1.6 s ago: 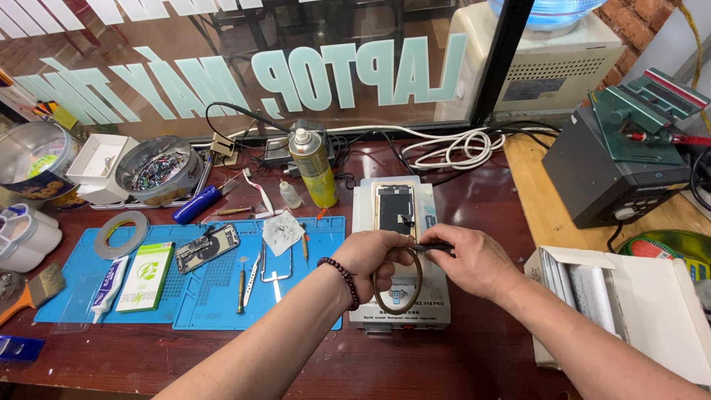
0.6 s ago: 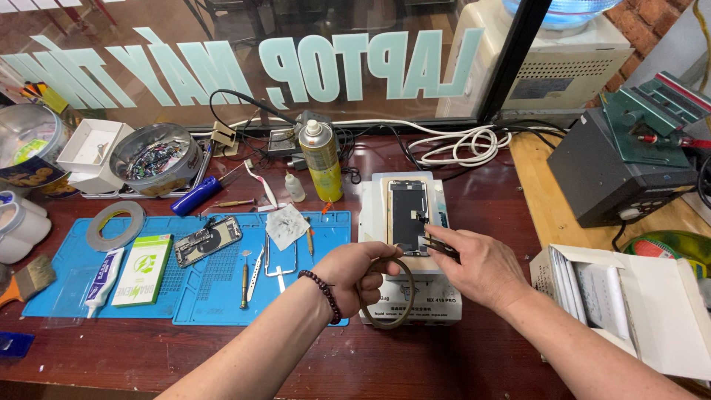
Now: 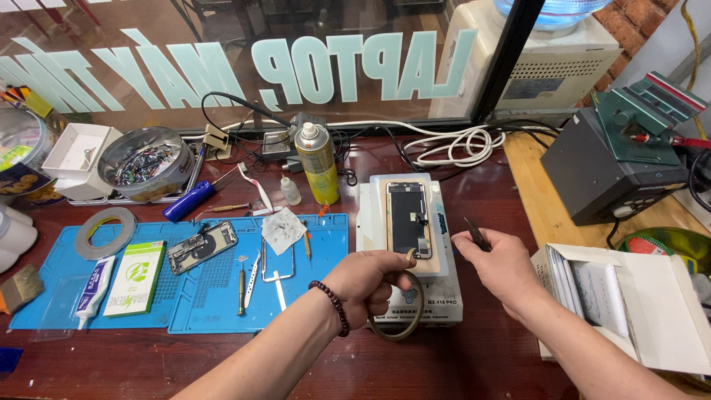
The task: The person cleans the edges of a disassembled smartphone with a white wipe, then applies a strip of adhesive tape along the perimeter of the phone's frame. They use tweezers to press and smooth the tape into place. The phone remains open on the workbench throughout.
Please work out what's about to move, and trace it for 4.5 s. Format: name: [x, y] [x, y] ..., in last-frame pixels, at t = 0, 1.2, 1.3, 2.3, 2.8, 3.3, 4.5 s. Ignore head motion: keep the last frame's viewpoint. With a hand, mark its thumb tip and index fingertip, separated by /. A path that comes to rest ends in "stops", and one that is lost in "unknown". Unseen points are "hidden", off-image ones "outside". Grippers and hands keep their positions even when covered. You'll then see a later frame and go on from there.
thin brown tape roll: [396, 306] [387, 295] [385, 294] [384, 285] [382, 288] [378, 280] [373, 274]
small black thread snips: [477, 233] [448, 215] [448, 213] [453, 211] [453, 217] [453, 226] [468, 240]
left hand: [406, 261]/[411, 266] [413, 262]/[415, 269] [412, 261]/[414, 268] [414, 254]/[415, 261] [411, 253]/[414, 259] [414, 260]/[403, 260] [406, 258]/[409, 250]
right hand: [457, 238]/[453, 239] [432, 239]/[429, 232] [431, 237]/[428, 231] [436, 231]/[433, 225] [434, 237]/[431, 230] [433, 245]/[431, 238] [449, 247]/[444, 251]

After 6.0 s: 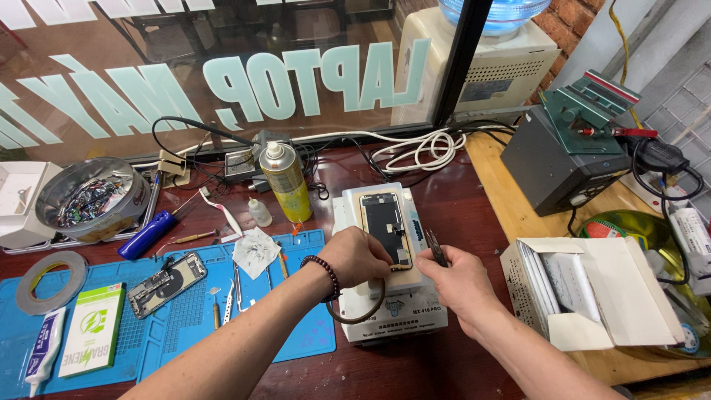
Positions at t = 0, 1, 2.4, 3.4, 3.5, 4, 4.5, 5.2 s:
small black thread snips: [435, 249] [434, 248] [427, 251] [423, 287] [420, 289] [411, 282] [409, 279] [414, 287]
left hand: [385, 274]/[388, 266] [389, 271]/[391, 265] [389, 270]/[389, 266] [397, 263]/[395, 263] [398, 263]/[395, 264] [396, 260]/[393, 260] [397, 261]/[393, 262] [382, 259]/[382, 261]
right hand: [418, 261]/[417, 264] [418, 261]/[415, 265] [411, 267]/[417, 268] [415, 297]/[426, 275] [412, 297]/[423, 275] [404, 290]/[413, 275] [403, 288]/[416, 277] [397, 297]/[417, 263]

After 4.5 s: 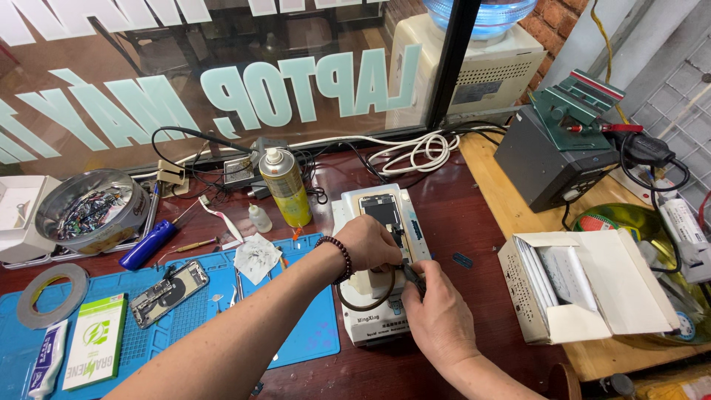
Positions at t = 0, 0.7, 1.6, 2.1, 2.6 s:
thin brown tape roll: [366, 284] [354, 287] [357, 325] [381, 315] [431, 314]
small black thread snips: [411, 276] [417, 282] [429, 249] [442, 241] [445, 244]
left hand: [398, 259]/[394, 260] [384, 256]/[384, 259] [382, 288]/[374, 295] [393, 279]/[391, 279] [410, 278]/[411, 275]
right hand: [406, 284]/[417, 273] [400, 292]/[418, 260] [416, 263]/[418, 266] [441, 245]/[426, 258] [423, 260]/[422, 257]

